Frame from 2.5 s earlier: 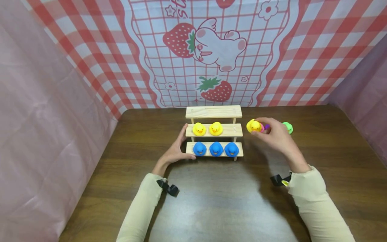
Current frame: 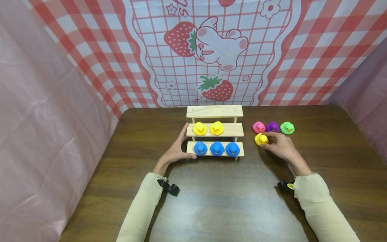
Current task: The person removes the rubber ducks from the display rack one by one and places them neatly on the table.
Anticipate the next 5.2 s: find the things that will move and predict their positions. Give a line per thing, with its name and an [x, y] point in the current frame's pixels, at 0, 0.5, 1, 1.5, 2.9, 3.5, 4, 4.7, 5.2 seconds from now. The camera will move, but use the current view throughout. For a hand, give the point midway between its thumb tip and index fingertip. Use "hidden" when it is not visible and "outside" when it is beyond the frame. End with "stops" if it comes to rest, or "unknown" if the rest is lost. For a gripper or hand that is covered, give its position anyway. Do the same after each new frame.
right hand: [264, 140] [266, 138] [267, 133] [262, 128] [232, 125] [224, 127] [220, 127] stops

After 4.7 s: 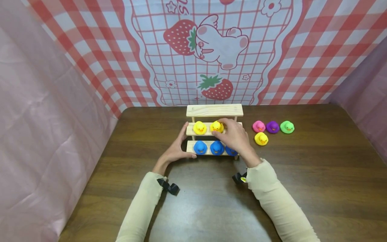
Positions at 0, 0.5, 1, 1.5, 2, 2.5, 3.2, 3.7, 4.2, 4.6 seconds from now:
yellow rubber duck: [216, 127] [218, 127] [221, 126] [228, 125] [241, 125] [254, 126] [268, 128] [275, 132] [276, 135] [277, 138]
right hand: [219, 126] [220, 126] [222, 126] [230, 125] [243, 124] [256, 126] [270, 127] [277, 131] [278, 134] [279, 136]

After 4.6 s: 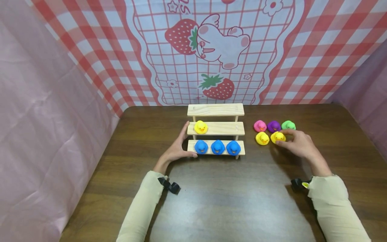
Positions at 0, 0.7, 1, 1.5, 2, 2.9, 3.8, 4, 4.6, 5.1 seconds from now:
right hand: [280, 136] [280, 137] [280, 138] [281, 136] [273, 126] [242, 122] [219, 122] [215, 124] [207, 125] [204, 128]

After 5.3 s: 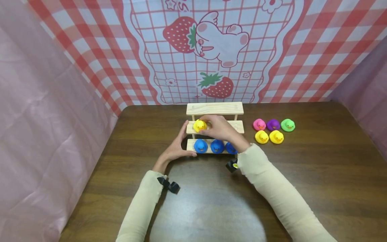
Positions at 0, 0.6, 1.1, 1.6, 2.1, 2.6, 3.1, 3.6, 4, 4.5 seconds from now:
yellow rubber duck: [200, 126] [202, 126] [210, 124] [222, 123] [237, 123] [252, 123] [265, 125] [276, 126] [284, 129] [292, 132]
right hand: [203, 127] [204, 126] [213, 126] [226, 124] [241, 124] [256, 125] [269, 126] [279, 127] [288, 129] [295, 132]

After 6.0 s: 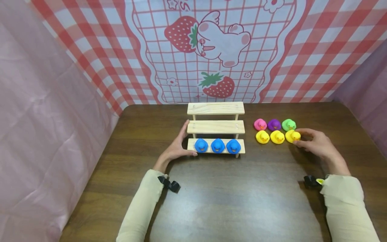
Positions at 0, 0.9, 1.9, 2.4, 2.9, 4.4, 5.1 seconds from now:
blue rubber duck: [233, 147] [233, 147] [233, 147] [233, 147] [233, 146] [244, 143] [260, 144]
right hand: [297, 135] [279, 126] [252, 138] [242, 144] [237, 147] [246, 143] [263, 144]

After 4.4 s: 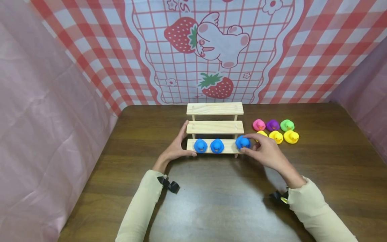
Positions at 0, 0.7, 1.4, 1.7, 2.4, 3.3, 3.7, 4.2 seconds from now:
blue rubber duck: [243, 143] [259, 145] [263, 150] stops
right hand: [245, 143] [262, 145] [265, 149] [266, 150] [266, 151] [272, 146] [268, 142] [251, 139]

